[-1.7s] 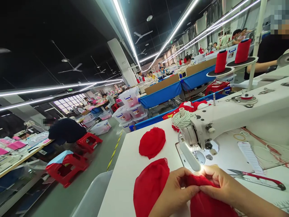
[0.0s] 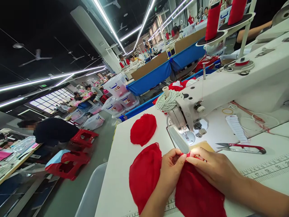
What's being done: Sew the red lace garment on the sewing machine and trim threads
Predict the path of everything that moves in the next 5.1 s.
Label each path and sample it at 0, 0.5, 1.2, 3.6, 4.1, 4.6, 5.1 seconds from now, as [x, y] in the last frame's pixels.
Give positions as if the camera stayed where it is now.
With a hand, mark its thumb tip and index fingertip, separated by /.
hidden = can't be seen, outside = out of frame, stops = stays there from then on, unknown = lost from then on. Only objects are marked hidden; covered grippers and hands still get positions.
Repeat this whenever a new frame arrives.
red lace fabric piece: [198, 192] [200, 191] [198, 194] hidden hidden [196, 167] [212, 188]
red-handled thread snips: [242, 148] [241, 148] [202, 159] [232, 142] stops
left hand: [188, 155]/[183, 158] [188, 154]/[189, 162] [190, 157]/[189, 164] unknown
right hand: [194, 160]/[188, 161] [242, 154]/[241, 152] [202, 158]/[199, 154] unknown

